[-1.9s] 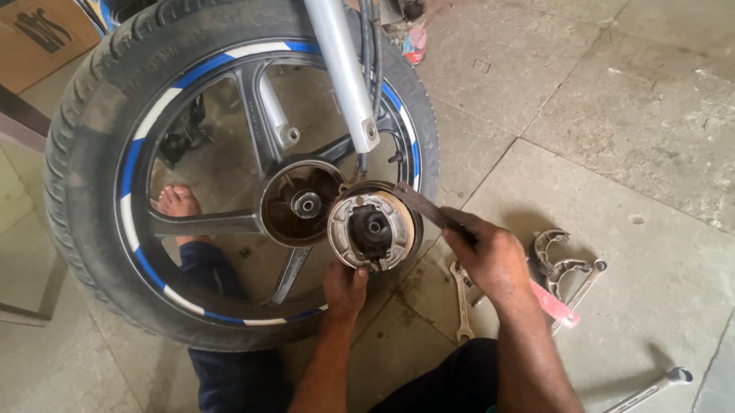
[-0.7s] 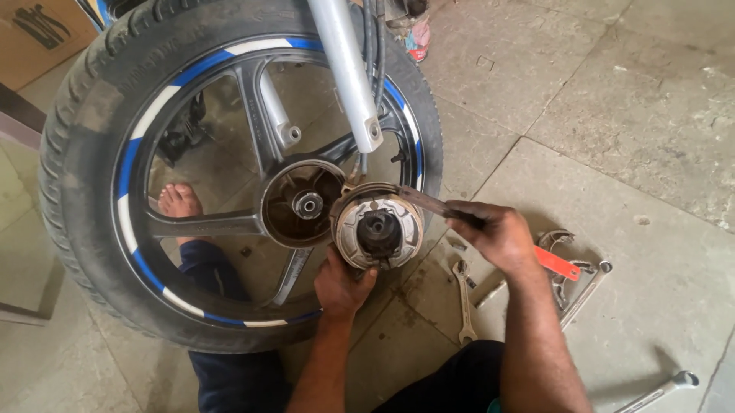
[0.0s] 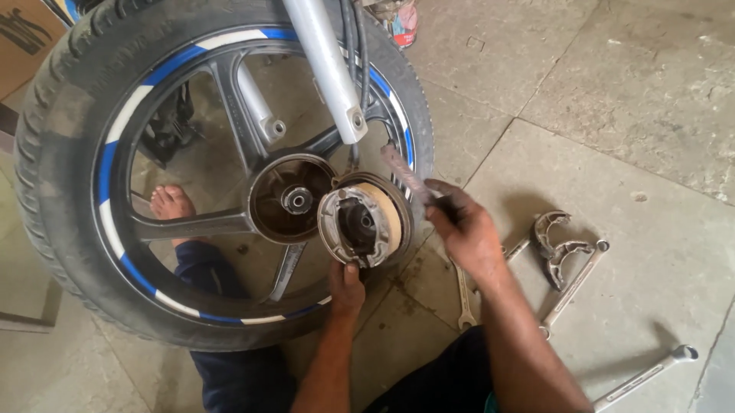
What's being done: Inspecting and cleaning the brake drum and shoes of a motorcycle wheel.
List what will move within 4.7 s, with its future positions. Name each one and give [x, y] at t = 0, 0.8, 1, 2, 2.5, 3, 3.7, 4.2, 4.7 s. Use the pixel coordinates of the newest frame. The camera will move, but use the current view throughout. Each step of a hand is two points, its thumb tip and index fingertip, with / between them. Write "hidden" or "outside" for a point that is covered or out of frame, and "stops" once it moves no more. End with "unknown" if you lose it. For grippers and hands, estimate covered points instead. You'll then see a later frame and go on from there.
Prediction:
round brake plate with shoes: [363, 223] [364, 219] [363, 219] [372, 217] [397, 207] hidden hidden [405, 230] [438, 243]
hacksaw blade with red end: [442, 216] [423, 290] [419, 295] [454, 261] hidden hidden hidden [421, 317] [458, 330]
left hand: [350, 264]/[351, 236] [354, 262]/[352, 243] [353, 264]/[354, 247] [366, 259]/[358, 244] [255, 227]/[226, 207] [85, 253]/[72, 248] unknown
right hand: [430, 213]/[429, 188] [413, 240]/[426, 189] [408, 257]/[418, 196] [450, 220]/[457, 176] [350, 212]/[342, 209] [43, 322]/[43, 326] [97, 289]/[103, 302] [469, 240]/[422, 228] [502, 241]/[456, 239]

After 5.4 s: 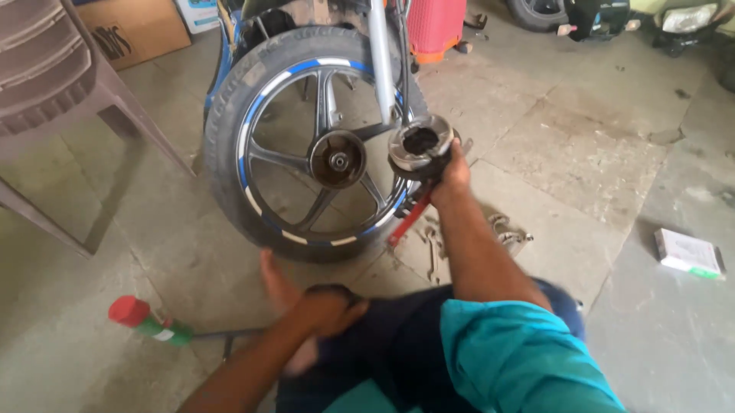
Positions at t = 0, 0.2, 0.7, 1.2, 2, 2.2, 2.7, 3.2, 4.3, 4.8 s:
round brake plate with shoes: [420, 147] [419, 147] [395, 164] [393, 196] [381, 178] [382, 180] [383, 185] [387, 183] hidden hidden
hacksaw blade with red end: [428, 195] [435, 195] [413, 203] [420, 196] [433, 171] [446, 170] [446, 165] [432, 168] hidden hidden
left hand: [367, 308]/[351, 313] [336, 343]/[315, 359] [358, 201]/[361, 203] [357, 218]/[374, 229] [358, 178]/[357, 178] [356, 179]/[358, 183] [360, 190]/[351, 190] [367, 191]/[356, 187] [298, 276]/[294, 262] [299, 280]/[299, 283]
right hand: [455, 141]/[438, 144] [451, 137]/[437, 144] [417, 171]/[412, 179] [416, 182]/[414, 192] [422, 169]/[422, 157] [435, 169]/[433, 162] [429, 165]/[425, 162] [421, 164]/[417, 163] unknown

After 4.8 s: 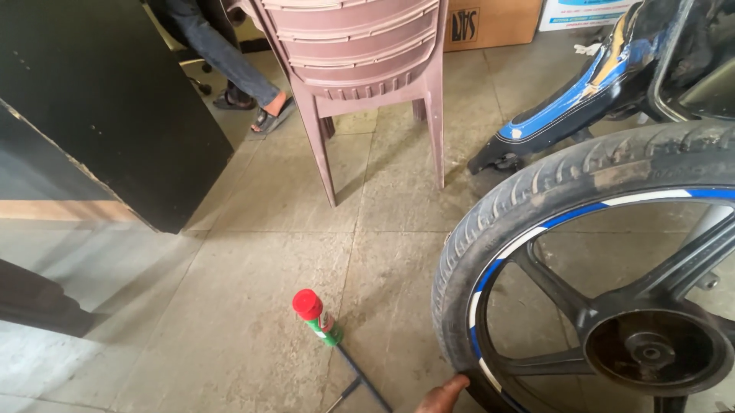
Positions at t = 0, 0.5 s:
left hand: [463, 382]/[461, 378] [445, 398]/[457, 377]

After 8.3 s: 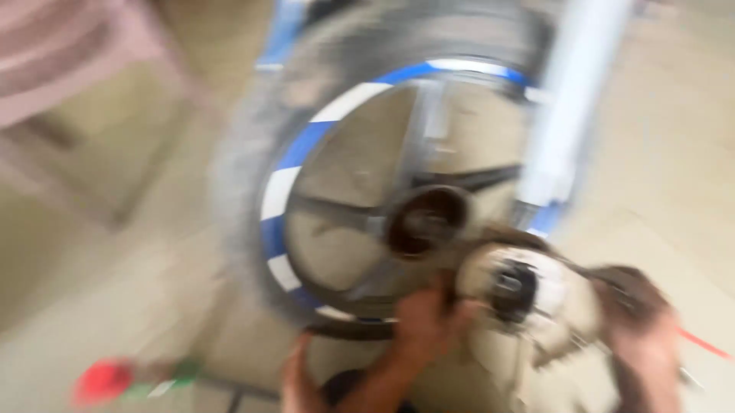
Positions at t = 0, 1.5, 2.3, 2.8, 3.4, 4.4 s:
round brake plate with shoes: [513, 289] [476, 287] stops
hacksaw blade with red end: [643, 307] [658, 327] [635, 327] [615, 324] [618, 338] [585, 341]
left hand: [457, 312]/[429, 285] [429, 290]/[446, 284] [433, 293]/[443, 292] [433, 290]/[444, 285] [434, 289]/[444, 286] [436, 291]/[443, 292]
right hand: [603, 289]/[600, 279] [597, 297]/[595, 289] [586, 295]/[586, 286] [574, 299]/[571, 293] [569, 313]/[569, 305] [572, 310]/[570, 309]

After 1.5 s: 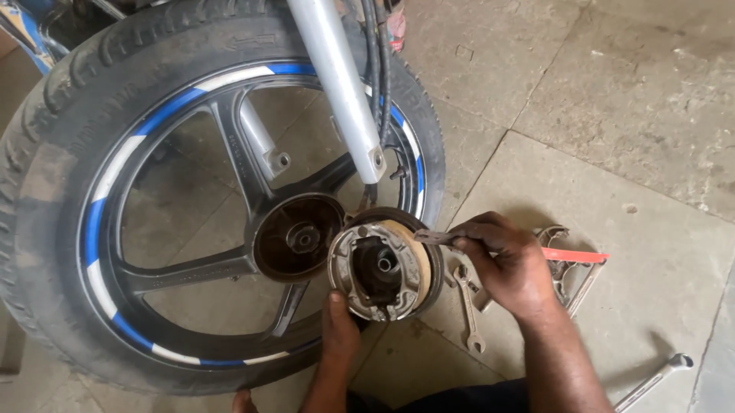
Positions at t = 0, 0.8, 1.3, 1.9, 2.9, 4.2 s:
hacksaw blade with red end: [511, 248] [496, 255] [482, 259] [489, 269] [470, 283] [470, 282]
right hand: [458, 241]/[453, 235] [450, 243]/[446, 236] [442, 252]/[440, 246] [444, 265]/[443, 258] [449, 260]/[450, 258] [452, 266]/[454, 266]

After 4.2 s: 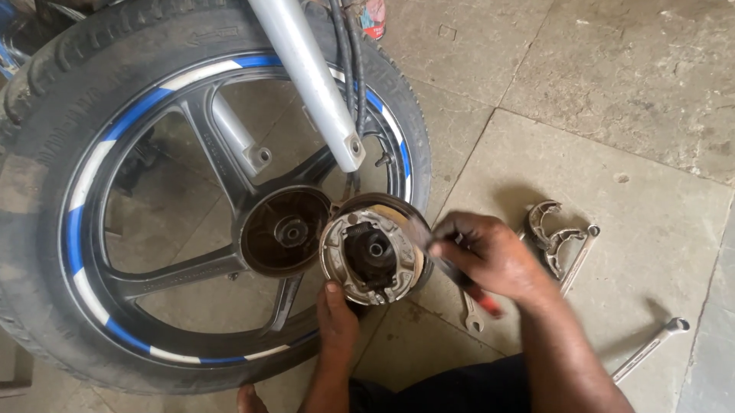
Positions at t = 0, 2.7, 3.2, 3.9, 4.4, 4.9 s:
round brake plate with shoes: [373, 251] [372, 222] [380, 230] [391, 241] [359, 242] [361, 244]
hacksaw blade with red end: [454, 264] hidden hidden [437, 280] [422, 272] [433, 288]
left hand: [332, 284]/[349, 272] [343, 269]/[330, 258] unknown

